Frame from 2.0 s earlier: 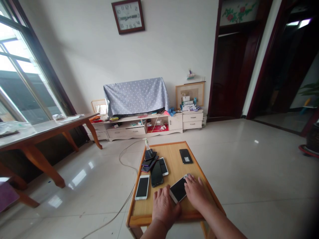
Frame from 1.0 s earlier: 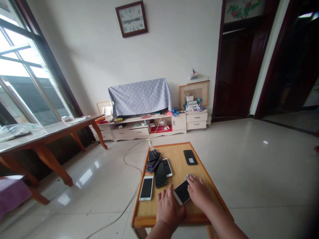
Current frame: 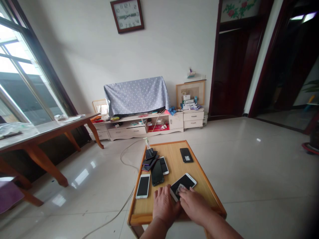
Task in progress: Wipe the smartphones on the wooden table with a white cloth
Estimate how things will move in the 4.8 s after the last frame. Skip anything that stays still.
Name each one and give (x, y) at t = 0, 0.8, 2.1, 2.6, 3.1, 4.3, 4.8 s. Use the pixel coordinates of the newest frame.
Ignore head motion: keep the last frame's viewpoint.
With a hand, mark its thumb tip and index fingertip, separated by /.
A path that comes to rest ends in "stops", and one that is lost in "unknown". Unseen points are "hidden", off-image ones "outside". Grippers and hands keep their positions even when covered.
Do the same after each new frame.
small white cloth: (180, 189) (173, 186) (190, 182) (188, 178) (179, 175) (178, 191) (191, 178)
right hand: (183, 197)/(177, 192) (178, 192)/(173, 184) (192, 194)/(186, 185) (190, 187)/(185, 181) (180, 183)/(177, 178) (177, 201)/(175, 196) (192, 181)/(189, 179)

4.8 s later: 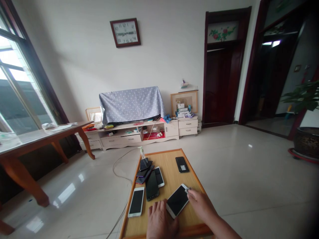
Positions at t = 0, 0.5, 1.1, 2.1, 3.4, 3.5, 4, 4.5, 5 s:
white smartphone with gold back: (178, 200) (179, 198) (177, 194) (178, 195) (179, 203) (179, 203) (179, 204) (175, 208) (172, 208)
small white cloth: (187, 191) (190, 188) (188, 186) (189, 189) (187, 197) (187, 197) (186, 198) (179, 200) (178, 198)
left hand: (174, 219)/(168, 202) (173, 215)/(171, 206) (165, 205)/(167, 203) (177, 207)/(167, 193) (177, 219)/(170, 200) (178, 218)/(170, 200) (179, 221)/(168, 201) (171, 227)/(162, 202) (166, 226)/(159, 203)
right hand: (188, 194)/(186, 192) (189, 186)/(189, 187) (186, 182)/(187, 187) (187, 185)/(187, 189) (190, 192)/(189, 197) (190, 193)/(188, 197) (193, 195)/(187, 186) (179, 209)/(178, 198) (176, 210)/(176, 201)

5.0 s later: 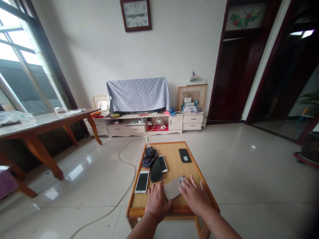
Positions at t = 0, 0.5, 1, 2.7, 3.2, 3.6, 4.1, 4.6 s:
small white cloth: (181, 181) (178, 182) (172, 182) hidden hidden hidden (181, 190) (181, 189)
right hand: (179, 190)/(179, 183) (174, 190)/(175, 184) (171, 188)/(171, 183) unknown

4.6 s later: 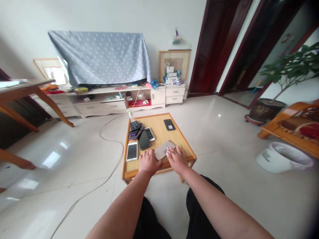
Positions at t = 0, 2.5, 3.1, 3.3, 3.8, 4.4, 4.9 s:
small white cloth: (167, 150) (166, 148) (159, 152) (160, 154) (165, 149) (165, 146) (164, 145)

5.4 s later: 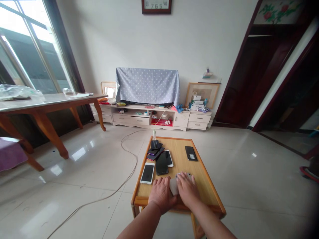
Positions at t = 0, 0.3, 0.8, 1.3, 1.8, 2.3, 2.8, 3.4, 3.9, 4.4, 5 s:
small white cloth: (178, 176) (184, 174) (189, 178) (187, 181) (190, 185) (192, 187) (190, 188) (180, 188) (181, 182) (184, 175) (186, 173)
right hand: (178, 180)/(176, 175) (182, 178)/(182, 172) (187, 185)/(187, 177) (186, 187)/(184, 180) (189, 192)/(188, 184) (188, 193)/(190, 186) (188, 196)/(189, 187) (183, 193)/(180, 183) (182, 186)/(180, 180) (183, 180)/(181, 175) (184, 176)/(184, 170)

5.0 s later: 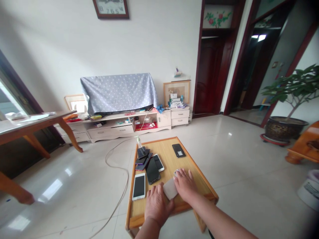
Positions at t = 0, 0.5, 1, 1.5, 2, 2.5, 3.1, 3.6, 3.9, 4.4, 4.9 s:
small white cloth: (176, 174) (176, 182) (167, 184) (168, 186) (174, 192) (182, 188) (180, 175) (185, 179) (185, 180) (175, 178) (168, 182)
right hand: (174, 179)/(173, 172) (177, 190)/(174, 182) (168, 190)/(163, 183) (170, 190)/(166, 183) (176, 200)/(173, 190) (180, 199)/(179, 189) (180, 180)/(179, 174) (184, 185)/(182, 179) (185, 188)/(182, 180) (174, 185)/(172, 178) (170, 187)/(167, 180)

